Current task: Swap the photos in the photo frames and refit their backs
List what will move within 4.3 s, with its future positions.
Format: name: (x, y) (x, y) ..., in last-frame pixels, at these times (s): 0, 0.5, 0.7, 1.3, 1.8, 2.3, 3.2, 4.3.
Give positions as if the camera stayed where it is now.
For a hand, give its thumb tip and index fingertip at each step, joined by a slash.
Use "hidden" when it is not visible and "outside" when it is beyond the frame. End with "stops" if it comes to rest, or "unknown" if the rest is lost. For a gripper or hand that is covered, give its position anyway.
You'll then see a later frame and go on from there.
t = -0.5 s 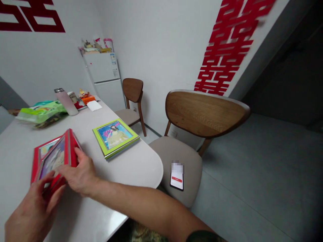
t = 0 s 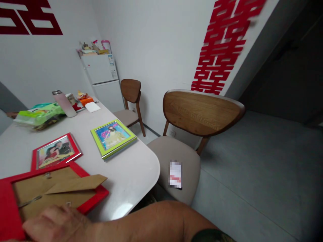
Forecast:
red photo frame: (57, 185) (60, 206) (54, 212) (39, 228) (40, 228) (41, 227) (44, 226) (55, 218)
brown backing board with stand: hidden (63, 203) (60, 208) (58, 214) (54, 218) (54, 218) (53, 218) outside

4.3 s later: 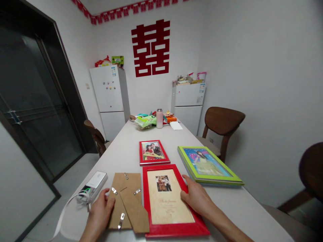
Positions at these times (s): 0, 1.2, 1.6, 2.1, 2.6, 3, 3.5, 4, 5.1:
brown backing board with stand: (127, 200) (115, 201) (115, 201) (115, 201) (115, 201) (115, 201) (115, 201) (115, 201) (130, 187)
purple wedding photo with cream insert: (169, 195) (142, 197) (143, 197) (143, 197) (150, 178) (162, 188) (169, 195) (166, 196) (168, 189)
left hand: (115, 196)/(112, 191) (124, 210)/(124, 195) (124, 212)/(123, 196) (143, 222)/(143, 199) (142, 198)/(143, 181) (150, 193)/(144, 182) (159, 219)/(155, 194) (159, 225)/(157, 198) (122, 215)/(122, 192)
right hand: (185, 191)/(180, 176) (184, 188)/(181, 179) (178, 188)/(174, 178) (154, 190)/(151, 180) (158, 173)/(153, 168) (174, 180)/(169, 173) (176, 180)/(167, 172) (174, 180)/(174, 177) (148, 206)/(137, 184)

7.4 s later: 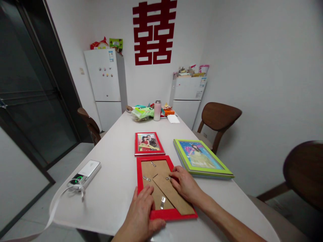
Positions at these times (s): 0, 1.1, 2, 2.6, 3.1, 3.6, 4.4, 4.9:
red photo frame: (161, 184) (159, 185) (161, 186) (177, 160) (206, 151) (202, 153) (203, 156) (203, 156)
red photo frame: (148, 143) (148, 143) (148, 143) (148, 143) (148, 143) (149, 143) (148, 190) (146, 173)
photo of couple in red dress and dark suit: (148, 142) (148, 142) (148, 142) (148, 142) (148, 142) (149, 142) (148, 190) hidden
left hand: (166, 226)/(157, 211) (160, 226)/(156, 213) (162, 227)/(157, 204) (177, 196)/(172, 188) (196, 160)/(191, 154) (162, 158)/(158, 149) unknown
right hand: (173, 179)/(169, 180) (146, 177)/(146, 181) (157, 159)/(157, 161) (174, 171)/(169, 173) (213, 148)/(210, 145) (201, 147)/(198, 142) (178, 181)/(174, 169) (154, 190)/(151, 176)

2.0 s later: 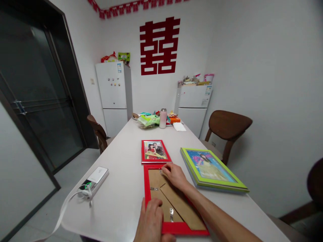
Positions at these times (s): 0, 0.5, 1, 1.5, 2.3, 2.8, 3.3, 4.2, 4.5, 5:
red photo frame: (170, 196) (186, 170) (216, 162) (211, 164) (213, 167) stops
red photo frame: (155, 151) (155, 151) (155, 151) (156, 150) (156, 200) (154, 182) (159, 190) stops
brown backing board with stand: hidden hidden hidden hidden hidden (154, 181) (159, 189) stops
photo of couple in red dress and dark suit: (154, 150) (154, 150) (154, 150) (156, 149) (156, 200) hidden hidden hidden hidden hidden
left hand: outside/(166, 215) (189, 207)/(183, 199) (205, 171)/(200, 164) (169, 167)/(166, 157) unknown
right hand: (165, 168)/(164, 170) (184, 181)/(179, 183) (224, 159)/(220, 155) (210, 157)/(207, 152) (187, 192)/(183, 179) (163, 200)/(159, 186) (168, 209)/(162, 196) (166, 191)/(161, 188) (158, 207)/(155, 207) (145, 181)/(145, 182)

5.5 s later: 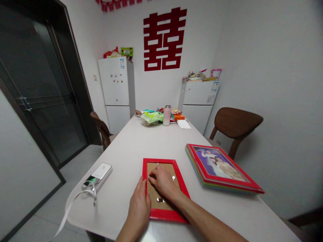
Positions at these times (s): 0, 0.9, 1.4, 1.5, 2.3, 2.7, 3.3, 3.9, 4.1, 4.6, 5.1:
red photo frame: (165, 188) (168, 187) (172, 190) (172, 190) (175, 186) (174, 187) (169, 191) (171, 197) stops
brown backing board with stand: (165, 186) (167, 185) (155, 180) (135, 183) (123, 192) stops
photo of couple in red dress and dark suit: hidden hidden hidden (167, 184) (172, 183) (152, 171) (142, 186) (141, 176) (144, 173) (173, 188) (167, 188)
left hand: (147, 195)/(146, 179) (150, 193)/(148, 177) (144, 178)/(146, 173) (126, 179)/(129, 176) (160, 200)/(153, 177) (149, 182)/(147, 166) (128, 197)/(127, 185) (145, 195)/(148, 175) (143, 179)/(145, 171) (151, 197)/(147, 181) (158, 211)/(158, 190)
right hand: (150, 177)/(151, 177) (164, 186)/(164, 176) (162, 182)/(159, 175) (168, 179)/(166, 170) (187, 180)/(187, 165) (185, 179)/(185, 164) (182, 185)/(178, 176) (150, 168)/(146, 164) (157, 170)/(154, 166) (183, 176)/(177, 165) (177, 174)/(173, 169)

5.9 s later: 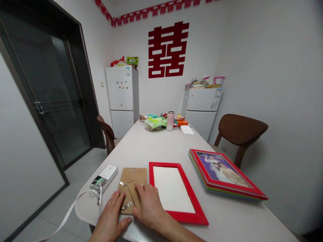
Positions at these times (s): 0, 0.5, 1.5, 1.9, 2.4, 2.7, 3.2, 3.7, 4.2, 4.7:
red photo frame: (173, 190) (173, 190) (174, 184) (173, 183) (174, 184) (175, 185) (173, 186) (173, 186) (172, 187) (171, 184)
brown backing board with stand: (132, 190) (154, 169) (172, 184) stops
left hand: (125, 215)/(124, 194) (144, 186)/(145, 169) (161, 216)/(167, 205) (170, 216)/(168, 202) (168, 216)/(166, 194) (167, 216)/(167, 197) (166, 215)/(165, 193) (164, 215)/(164, 193) (164, 215)/(165, 197) (164, 214)/(165, 201)
right hand: (136, 209)/(136, 185) (172, 188)/(164, 168) (185, 201)/(178, 188) (184, 181)/(181, 182) (187, 184)/(181, 184) (182, 196)/(175, 194) (179, 217)/(171, 208) (175, 217)/(168, 208) (162, 184)/(157, 184) (157, 180)/(155, 182)

